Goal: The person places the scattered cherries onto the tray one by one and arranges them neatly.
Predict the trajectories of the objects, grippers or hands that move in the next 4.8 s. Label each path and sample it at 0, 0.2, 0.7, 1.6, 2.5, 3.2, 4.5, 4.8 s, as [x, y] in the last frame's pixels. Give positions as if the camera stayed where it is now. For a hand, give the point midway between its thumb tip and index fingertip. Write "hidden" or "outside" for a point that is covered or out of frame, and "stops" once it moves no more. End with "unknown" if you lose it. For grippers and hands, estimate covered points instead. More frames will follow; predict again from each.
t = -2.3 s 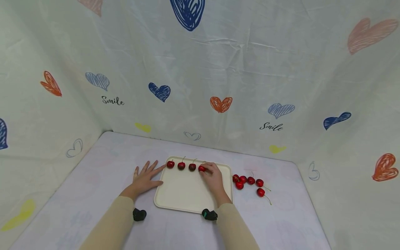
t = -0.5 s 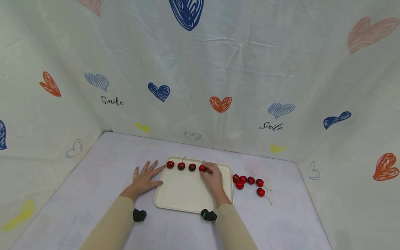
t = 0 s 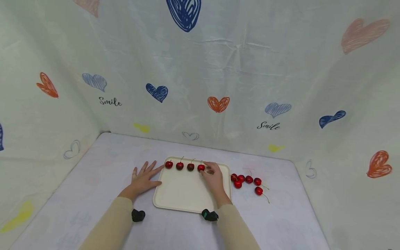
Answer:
red cherry: [238, 184] [238, 184] [238, 184] [238, 184] [239, 183] [227, 177] [212, 168] [212, 169]
right hand: [200, 168] [206, 170] [229, 181] [238, 184] [238, 182] [224, 177] [209, 169] [208, 170]

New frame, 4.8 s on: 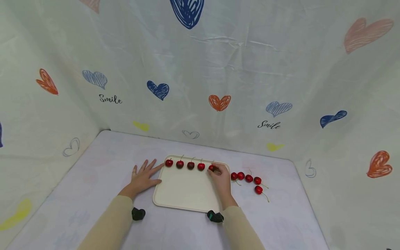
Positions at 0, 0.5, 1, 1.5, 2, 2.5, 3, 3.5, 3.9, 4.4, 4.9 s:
right hand: [208, 168] [208, 169] [208, 169] [207, 169] [207, 168] [207, 168] [209, 170] [232, 180] [248, 191] [257, 190] [258, 189]

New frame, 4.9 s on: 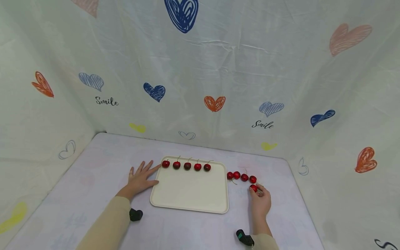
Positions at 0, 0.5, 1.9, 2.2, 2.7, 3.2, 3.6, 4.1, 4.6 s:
red cherry: [253, 188] [252, 188] [212, 178] [203, 178] [188, 179] [173, 179] [164, 178] [161, 180] [160, 181]
right hand: [254, 188] [252, 189] [210, 179] [200, 179] [185, 180] [168, 181] [159, 181] [157, 182] [156, 183]

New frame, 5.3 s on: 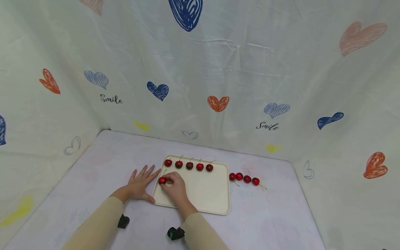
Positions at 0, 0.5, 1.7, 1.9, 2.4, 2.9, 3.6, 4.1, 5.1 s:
red cherry: [256, 181] [256, 181] [256, 181] [256, 181] [256, 181] [256, 181] [255, 181] [255, 181] [233, 173]

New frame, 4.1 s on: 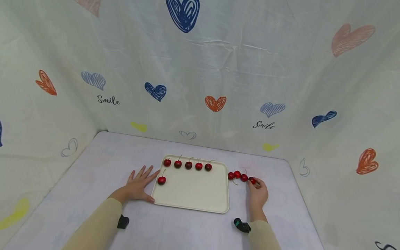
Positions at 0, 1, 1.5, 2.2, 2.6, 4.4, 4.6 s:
red cherry: [252, 180] [231, 172] [213, 171] [185, 177] [177, 180] stops
right hand: [251, 181] [230, 173] [211, 171] [182, 179] [174, 183] stops

